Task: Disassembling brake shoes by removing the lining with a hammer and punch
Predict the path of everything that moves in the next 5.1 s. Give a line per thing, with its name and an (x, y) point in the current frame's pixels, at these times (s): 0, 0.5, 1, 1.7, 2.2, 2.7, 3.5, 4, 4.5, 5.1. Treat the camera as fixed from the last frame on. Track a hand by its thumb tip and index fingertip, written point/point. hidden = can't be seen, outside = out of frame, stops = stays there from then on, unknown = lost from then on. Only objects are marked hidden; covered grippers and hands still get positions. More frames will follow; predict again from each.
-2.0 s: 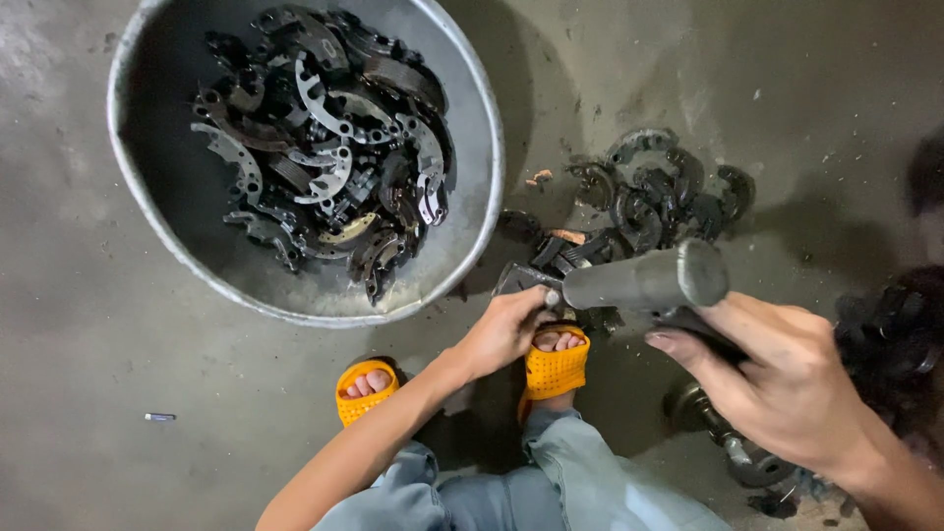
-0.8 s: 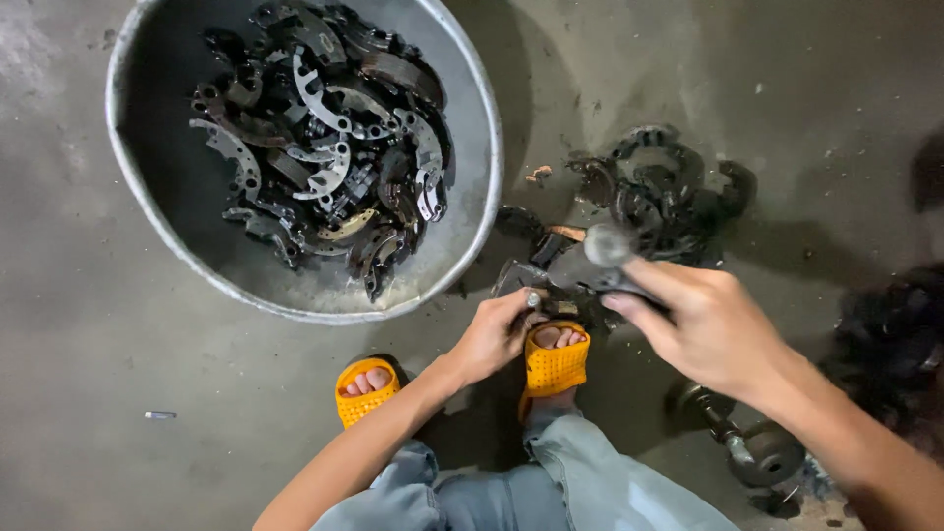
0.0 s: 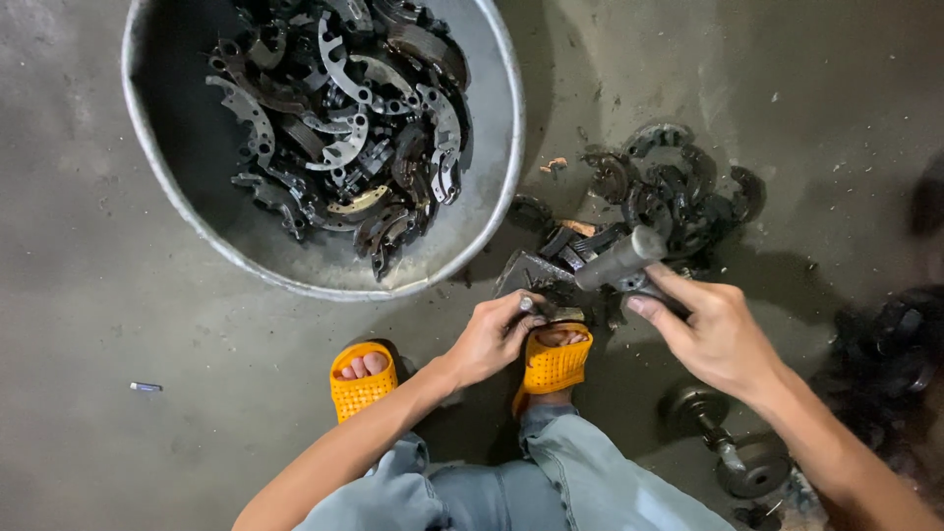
metal T-shaped hammer: (622, 263) (569, 365) (594, 327) (714, 335) (635, 340) (596, 326) (681, 288) (583, 327) (590, 300) (624, 277)
steel punch: (527, 305) (539, 316) (551, 327) (555, 300) (555, 299) (554, 298) (549, 286) (552, 288) (515, 288) (474, 289)
left hand: (537, 319)/(539, 317) (534, 347)/(555, 328) (535, 341)/(556, 323) (547, 319)/(563, 301) (548, 326)/(575, 305) (553, 316)/(567, 308) (539, 313)/(554, 295) (544, 311)/(555, 296) (535, 313)/(558, 296) (484, 326)/(483, 316)
right hand: (639, 311)/(636, 272) (636, 402)/(610, 347) (635, 380)/(608, 317) (717, 395)/(720, 336) (676, 397)/(678, 325) (634, 366)/(620, 327) (694, 358)/(692, 297) (631, 364)/(609, 318) (629, 336)/(614, 293) (605, 324)/(615, 300)

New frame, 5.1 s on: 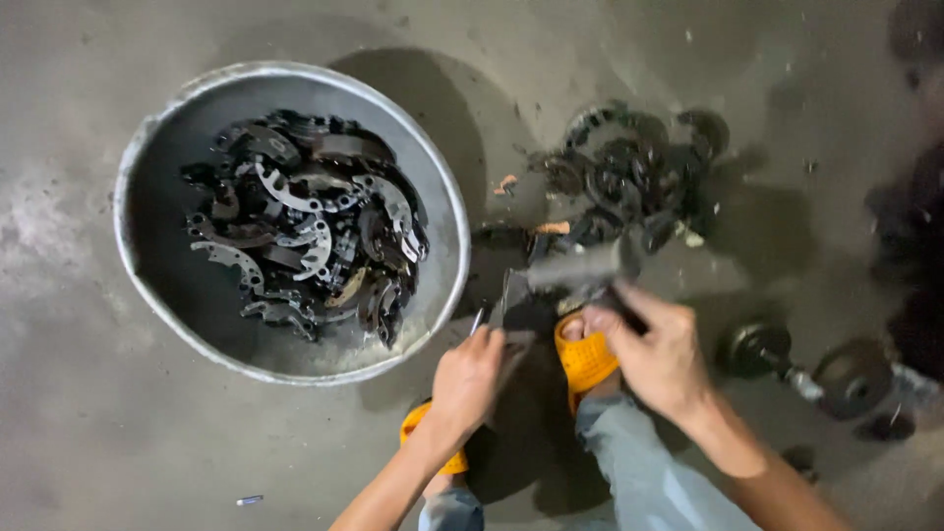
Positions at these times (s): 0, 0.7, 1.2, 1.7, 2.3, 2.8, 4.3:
metal T-shaped hammer: (590, 270) (692, 274) (684, 285) (693, 280) (689, 272) (682, 269) (692, 258)
steel punch: (478, 320) (477, 341) (477, 341) (477, 341) (477, 341) hidden (481, 311)
dark curved brake shoe: (568, 302) (512, 287) hidden hidden hidden hidden hidden
dark curved brake shoe: hidden hidden hidden (569, 219) (572, 252) (542, 289) (546, 294)
left hand: (499, 351)/(494, 342) (508, 311)/(504, 284) (549, 210)/(569, 172) (573, 236)/(584, 201) (567, 273)/(580, 238) (540, 298)/(530, 276) (492, 343)/(491, 336)
right hand: (588, 320)/(591, 293) (685, 311)/(692, 288) (705, 320)/(693, 310) (709, 314)/(700, 298) (702, 306)/(692, 284) (693, 305)/(688, 283) (690, 279)/(698, 266)

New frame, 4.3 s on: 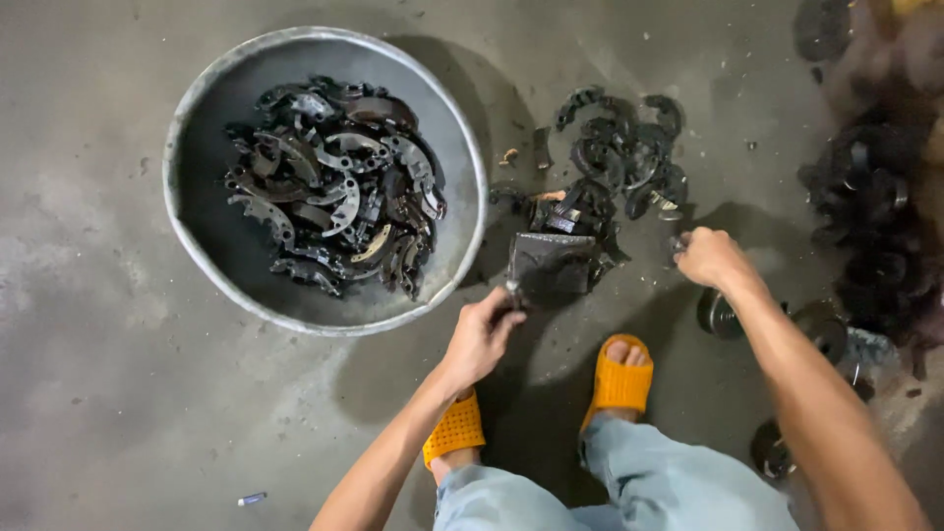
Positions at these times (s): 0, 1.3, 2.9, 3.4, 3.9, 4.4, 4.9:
metal T-shaped hammer: (679, 246) (642, 220) (784, 279) (636, 280) (619, 268) (655, 217) (704, 273)
steel punch: (510, 289) (557, 260) (589, 275) (586, 282) (583, 289) (547, 271) (572, 283)
left hand: (524, 318)/(522, 312) (552, 281)/(559, 264) (566, 295)/(578, 267) (568, 289)/(574, 265) (569, 304)/(578, 280) (557, 281)/(557, 262) (563, 300)/(569, 271)
right hand: (680, 263)/(684, 253) (673, 253)/(659, 223) (752, 294)/(736, 278) (698, 278)/(658, 264) (665, 285)/(637, 259) (689, 260)/(671, 222) (708, 294)/(692, 250)

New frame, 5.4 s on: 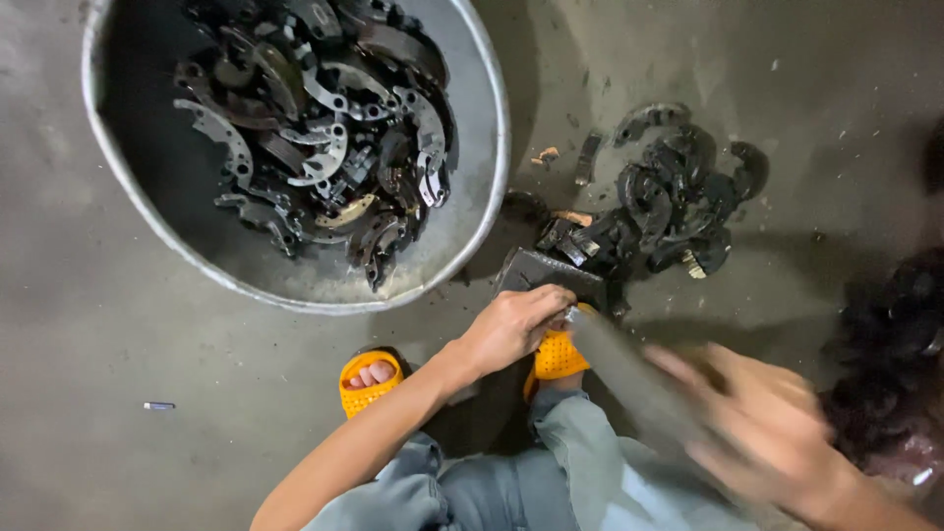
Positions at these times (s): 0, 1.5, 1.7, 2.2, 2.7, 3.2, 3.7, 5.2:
metal T-shaped hammer: (649, 398) (672, 339) (725, 449) (684, 311) (673, 304) (676, 305) (773, 431) (768, 313)
steel punch: (569, 314) (568, 317) (577, 316) (532, 281) (574, 279) (564, 289) (576, 299) (585, 287)
left hand: (546, 322)/(569, 301) (548, 325)/(565, 307) (550, 326)/(567, 309) (536, 304)/(547, 278) (547, 297)/(563, 280) (554, 307)/(573, 291) (555, 314)/(581, 294) (566, 311)/(598, 296)
right hand: (702, 418)/(680, 360) (683, 399)/(691, 360) (746, 409)/(745, 401) (697, 375)/(692, 333) (687, 360)/(689, 311) (687, 362)/(692, 311) (762, 444)/(782, 413) (761, 381)/(779, 345)

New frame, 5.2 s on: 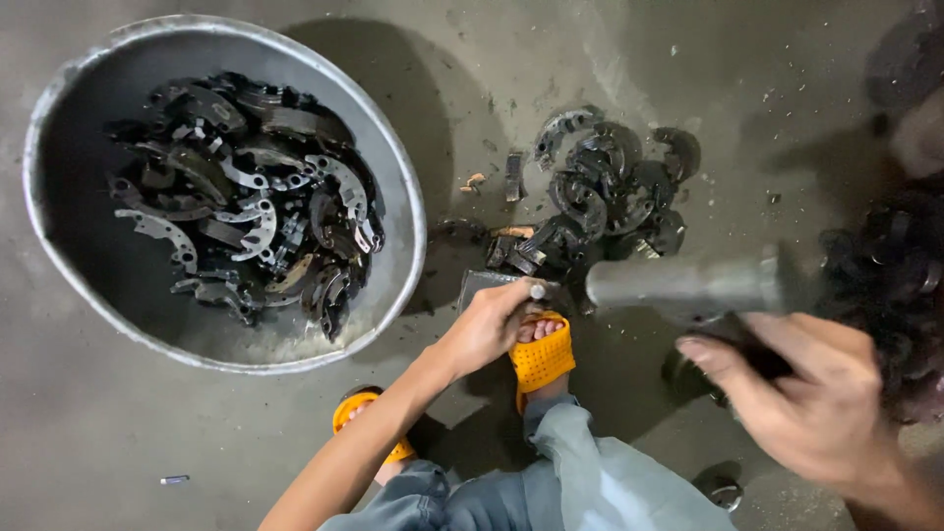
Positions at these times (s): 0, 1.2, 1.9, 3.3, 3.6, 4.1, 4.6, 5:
metal T-shaped hammer: (690, 288) (588, 323) (561, 280) (646, 272) (653, 277) (652, 276) (649, 278) (612, 288)
steel punch: (537, 292) hidden (405, 316) hidden hidden hidden hidden (344, 337)
dark curved brake shoe: hidden hidden hidden (539, 227) (528, 201) (521, 250) (500, 292) (472, 271)
left hand: (524, 318)/(549, 298) (526, 326)/(551, 306) (405, 350)/(407, 325) (498, 237)/(517, 211) (510, 204)/(522, 179) (521, 257)/(506, 265) (499, 310)/(504, 294) (490, 284)/(470, 265)
right hand: (696, 357)/(706, 317) (640, 370)/(632, 345) (588, 325)/(592, 295) (654, 307)/(650, 292) (662, 313)/(654, 306) (654, 312)/(653, 294) (647, 315)/(650, 299) (602, 325)/(616, 299)

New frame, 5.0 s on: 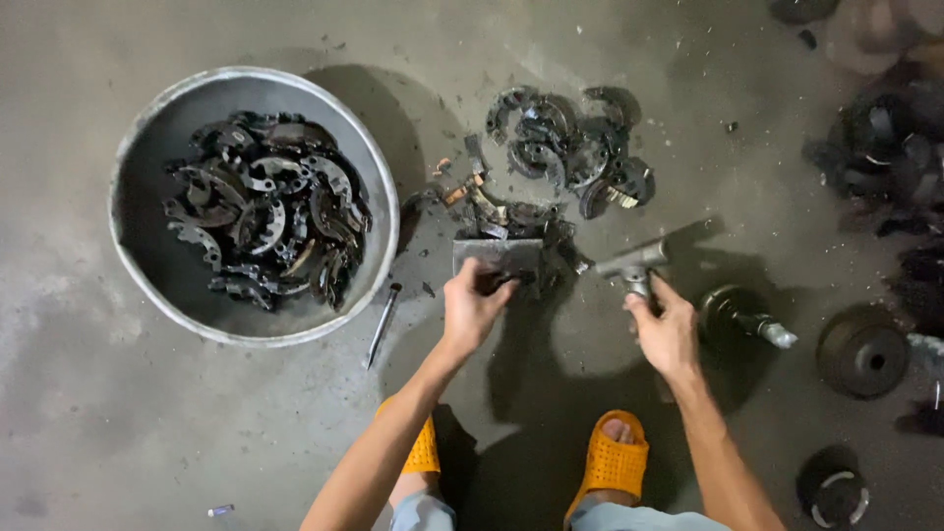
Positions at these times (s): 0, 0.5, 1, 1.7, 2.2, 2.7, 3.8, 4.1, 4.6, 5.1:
metal T-shaped hammer: (633, 265) (559, 251) (565, 227) (545, 250) (559, 241) (575, 259) (612, 338) (630, 335) (684, 308) (596, 214)
dark curved brake shoe: (500, 277) (515, 282) (511, 276) (509, 277) (506, 270) (508, 269) (504, 286) (515, 272) (515, 255) (515, 255)
left hand: (518, 284)/(497, 273) (508, 286)/(498, 272) (508, 281)/(497, 272) (510, 286)/(491, 286) (504, 283)/(485, 289) (502, 284)/(482, 283) (501, 300)/(488, 280) (509, 285)/(490, 258) (390, 340)/(386, 338) (377, 353)/(375, 338)
right hand: (634, 301)/(643, 278) (570, 317)/(576, 275) (569, 291)/(573, 251) (557, 305)/(556, 260) (568, 302)/(573, 258) (576, 314)/(584, 277) (608, 396)/(623, 359) (628, 395)/(644, 357) (689, 345)/(695, 312) (628, 254)/(634, 220)

